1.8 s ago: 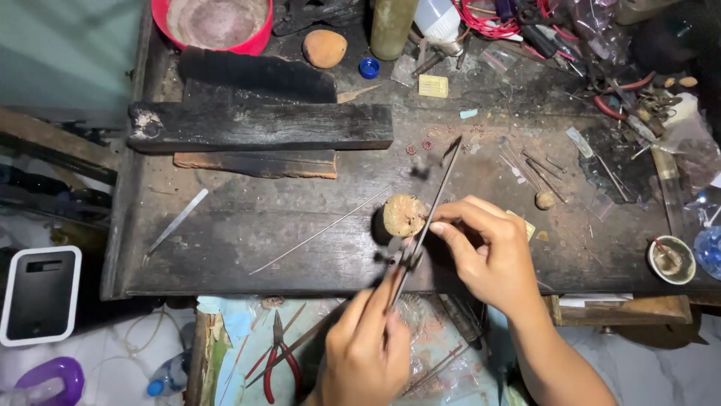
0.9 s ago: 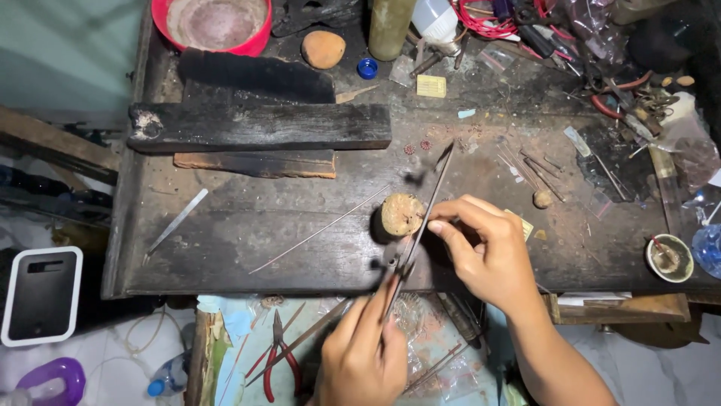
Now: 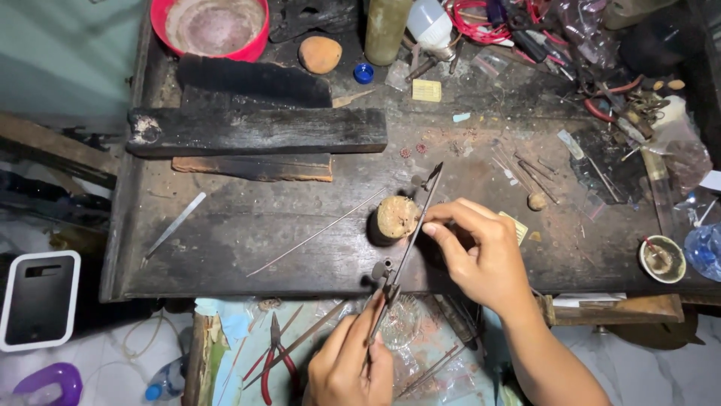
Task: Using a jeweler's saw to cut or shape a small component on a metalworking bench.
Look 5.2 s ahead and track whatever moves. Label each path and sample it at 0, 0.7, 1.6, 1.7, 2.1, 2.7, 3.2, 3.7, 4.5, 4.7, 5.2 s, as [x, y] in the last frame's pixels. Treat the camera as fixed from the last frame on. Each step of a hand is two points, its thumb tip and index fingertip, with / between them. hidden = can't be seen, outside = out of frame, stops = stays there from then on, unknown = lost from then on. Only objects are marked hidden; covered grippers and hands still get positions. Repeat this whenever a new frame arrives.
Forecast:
thin copper wire: [437, 224] [436, 241] [461, 223] [460, 220] [464, 221] [461, 221] [459, 223] [461, 235] stops
left hand: [369, 334]/[382, 293] [372, 333]/[382, 291] [367, 324]/[383, 287] [368, 323]/[386, 284] [373, 315]/[386, 279] [361, 333]/[380, 284] [359, 332]/[378, 282] [357, 319]/[383, 278] [366, 318]/[386, 267] [355, 340]/[379, 288] [357, 350]/[379, 289]
right hand: [428, 223]/[425, 226] [419, 232]/[423, 246] [432, 210]/[421, 209] [429, 203]/[424, 209] [428, 204]/[422, 205] [433, 208]/[425, 209] [431, 210]/[425, 211] [432, 224]/[431, 226] [429, 222]/[427, 221] stops

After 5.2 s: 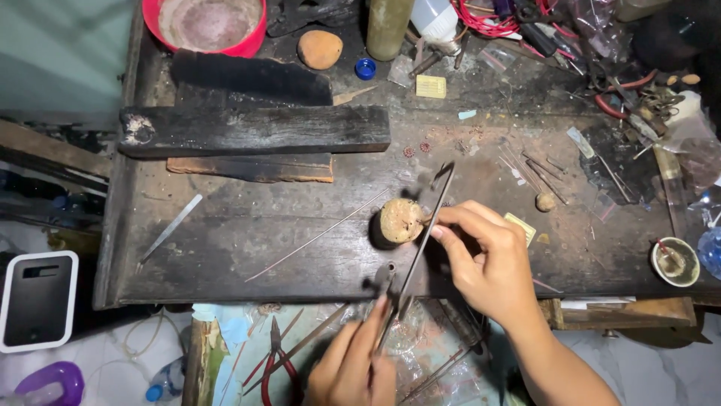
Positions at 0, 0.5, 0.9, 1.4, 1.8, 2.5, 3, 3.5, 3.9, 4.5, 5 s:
jeweler's saw: [412, 261] [409, 267] [420, 242] [424, 234] [417, 248] [422, 234] [421, 239] [422, 239] [411, 263] [421, 230] [416, 240]
thin copper wire: [471, 245] [469, 246] [470, 246] [470, 247] [470, 247] [469, 247] [469, 249] [469, 249] [471, 249] [444, 230] [445, 231]
left hand: [360, 362]/[384, 299] [360, 366]/[382, 305] [378, 322]/[392, 276] [385, 315]/[396, 270] [371, 330]/[389, 281] [385, 314]/[396, 270] [384, 318]/[393, 272] [384, 319]/[394, 273] [371, 344]/[384, 300] [390, 311]/[395, 266] [386, 325]/[390, 280]

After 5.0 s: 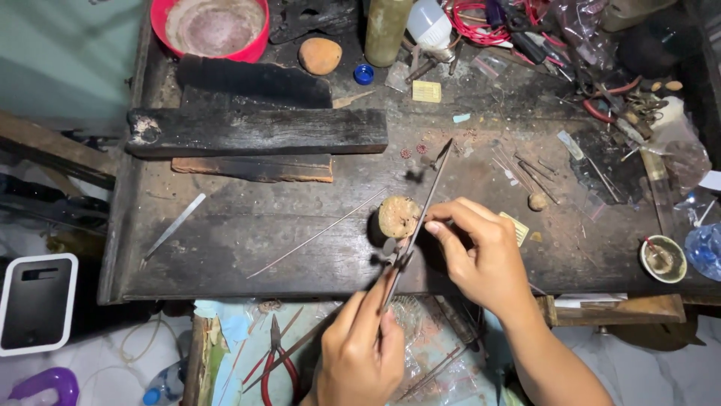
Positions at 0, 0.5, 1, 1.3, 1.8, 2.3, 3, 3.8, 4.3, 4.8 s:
jeweler's saw: [415, 232] [408, 254] [360, 238] [367, 239] [353, 245] [347, 230] [335, 210] [315, 203] stops
thin copper wire: [442, 223] [443, 222] [460, 213] [460, 214] [453, 254] [433, 312] [453, 316] [436, 300] stops
left hand: [386, 314]/[390, 270] [371, 338]/[384, 292] [346, 314]/[351, 290] [354, 318]/[359, 293] [348, 320]/[351, 290] [381, 322]/[364, 285] [381, 300]/[366, 269] [366, 288]/[349, 257] stops
right hand: [432, 223]/[429, 225] [434, 223]/[430, 224] [456, 214]/[449, 212] [436, 214]/[434, 203] [424, 248]/[423, 251] [412, 312]/[399, 310] outside [602, 361]/[606, 363] unknown

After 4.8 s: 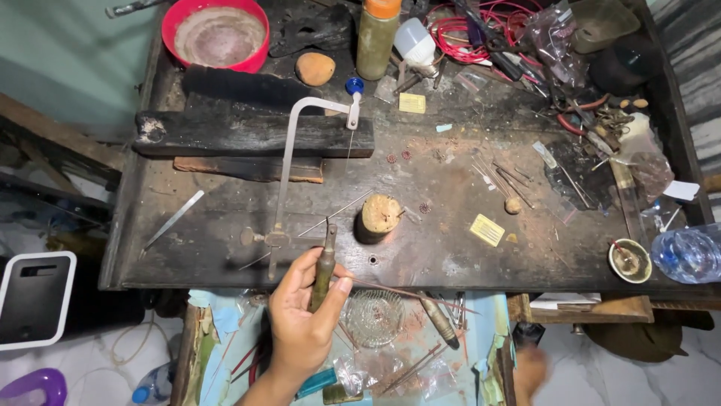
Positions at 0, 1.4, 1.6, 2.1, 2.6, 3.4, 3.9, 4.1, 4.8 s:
jeweler's saw: [302, 203] [393, 251] [391, 247] [393, 245] [388, 236] [383, 235] [383, 238] [380, 247] [389, 219]
thin copper wire: [408, 294] [436, 211] [433, 210] [433, 214] [432, 214] [433, 217] [433, 216] [434, 216] [435, 230]
left hand: [347, 283]/[332, 256] [353, 320]/[365, 282] [353, 316]/[364, 278] [347, 310]/[364, 276] [346, 307]/[361, 269] [341, 321]/[359, 265] [342, 324]/[361, 268] [344, 321]/[362, 282] [355, 285]/[364, 246]

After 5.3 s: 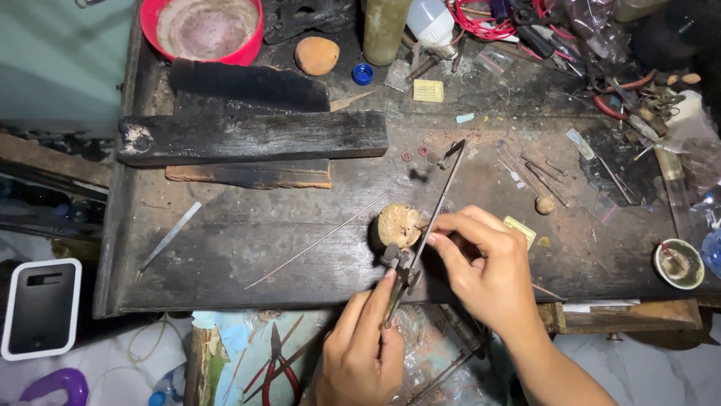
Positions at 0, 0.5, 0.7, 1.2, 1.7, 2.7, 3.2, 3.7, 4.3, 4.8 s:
jeweler's saw: [420, 241] [408, 268] [419, 241] [422, 237] [420, 241] [415, 249] [413, 254] [411, 260] [421, 239] [421, 240]
left hand: [375, 325]/[392, 272] [368, 350]/[383, 302] [379, 325]/[393, 277] [384, 325]/[394, 276] [383, 328]/[393, 279] [381, 332]/[391, 290] [378, 336]/[390, 295] [374, 341]/[388, 298] [386, 324]/[393, 278] [387, 324]/[393, 279]

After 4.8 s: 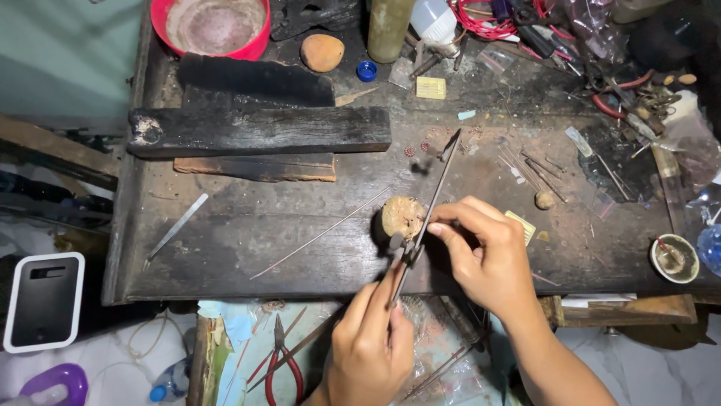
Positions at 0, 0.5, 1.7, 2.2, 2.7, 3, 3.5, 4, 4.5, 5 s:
jeweler's saw: [424, 228] [418, 232] [405, 264] [402, 266] [404, 262] [404, 265] [382, 280] [393, 276] [428, 258] [418, 250]
thin copper wire: [471, 241] [469, 241] [465, 243] [463, 243] [445, 246] [439, 249] [442, 299] [488, 255] [470, 215] [467, 210]
left hand: [390, 309]/[397, 265] [387, 312]/[394, 271] [371, 338]/[387, 309] [375, 335]/[383, 303] [381, 331]/[384, 303] [382, 335]/[385, 302] [374, 344]/[381, 329] [374, 343]/[375, 314] [381, 337]/[397, 294] [379, 328]/[393, 285]
right hand: [435, 224]/[431, 226] [434, 224]/[430, 228] [431, 225]/[430, 226] [437, 235]/[437, 235] [418, 238]/[426, 245] [422, 244]/[423, 245] [418, 301]/[416, 298] [459, 253]/[451, 250] [445, 203]/[436, 201] [443, 196]/[434, 205]

